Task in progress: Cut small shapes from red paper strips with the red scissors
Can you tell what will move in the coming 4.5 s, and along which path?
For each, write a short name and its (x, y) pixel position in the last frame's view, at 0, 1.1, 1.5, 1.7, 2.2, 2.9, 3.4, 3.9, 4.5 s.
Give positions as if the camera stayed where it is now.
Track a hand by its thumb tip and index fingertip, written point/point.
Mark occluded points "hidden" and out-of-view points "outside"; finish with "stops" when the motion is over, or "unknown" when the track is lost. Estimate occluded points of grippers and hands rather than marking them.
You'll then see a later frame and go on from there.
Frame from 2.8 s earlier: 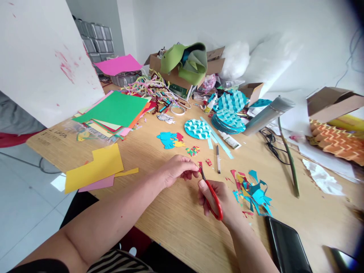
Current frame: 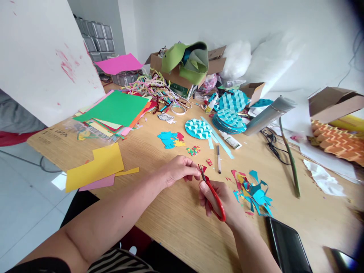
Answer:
red-handled scissors: (212, 192) (213, 192) (213, 192) (213, 191) (213, 192) (213, 191) (214, 192) (214, 190) (227, 183)
left hand: (203, 175)/(201, 175) (202, 174)/(201, 174) (201, 172)/(200, 172) (201, 169)/(199, 172) (203, 173)/(201, 173) (202, 172)/(199, 172) (203, 173)/(199, 173) (201, 170)/(199, 171) (181, 168)/(181, 171)
right hand: (193, 185)/(201, 200) (194, 185)/(202, 200) (193, 185)/(203, 200) (194, 184)/(204, 200) (193, 185)/(203, 200) (194, 184)/(204, 201) (194, 185)/(202, 201) (195, 183)/(205, 200) (212, 170)/(212, 189)

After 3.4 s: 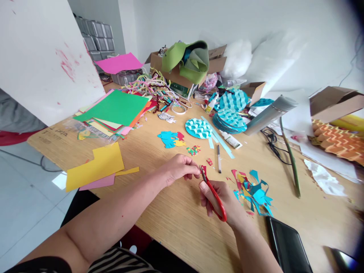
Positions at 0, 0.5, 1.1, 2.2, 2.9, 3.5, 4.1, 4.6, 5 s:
red-handled scissors: (214, 192) (215, 190) (228, 182) (238, 180) (223, 185) (216, 191) (223, 186) (216, 188) (211, 189)
red paper strip: (204, 170) (203, 175) (203, 174) (212, 168) (210, 177) (203, 179) (203, 177) (200, 158) (202, 162)
small red paper cutout: hidden hidden (185, 168) hidden hidden hidden (199, 169) hidden hidden
left hand: (203, 173)/(199, 173) (201, 170)/(199, 171) (181, 167)/(181, 171) (204, 175)/(207, 171) (211, 175)/(205, 174) (205, 176)/(199, 176) (205, 179)/(202, 179) (197, 156)/(194, 157) (202, 162)/(199, 164)
right hand: (194, 185)/(203, 201) (196, 183)/(206, 199) (212, 169)/(213, 189) (225, 164)/(218, 173) (204, 181)/(207, 178) (198, 186)/(205, 186) (200, 181)/(203, 176) (201, 179)/(205, 193) (194, 181)/(202, 198)

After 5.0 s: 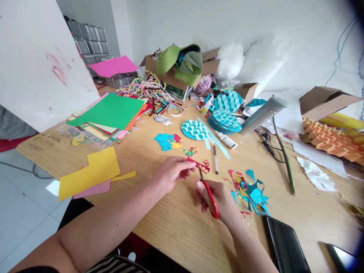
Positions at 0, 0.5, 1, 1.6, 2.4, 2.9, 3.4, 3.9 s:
red paper strip: (198, 165) (200, 169) (200, 170) (200, 171) (199, 172) (199, 172) stops
left hand: (198, 164)/(195, 167) (201, 170)/(198, 171) (201, 171)/(198, 174) (201, 172)/(199, 175) stops

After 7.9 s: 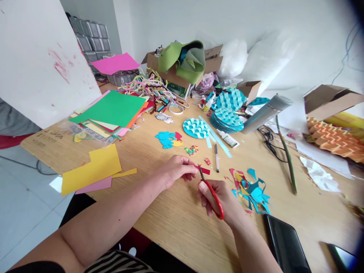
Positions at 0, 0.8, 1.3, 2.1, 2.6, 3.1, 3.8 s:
red paper strip: (204, 171) (203, 171) (202, 170) (198, 165) (199, 163) (202, 163) (202, 164)

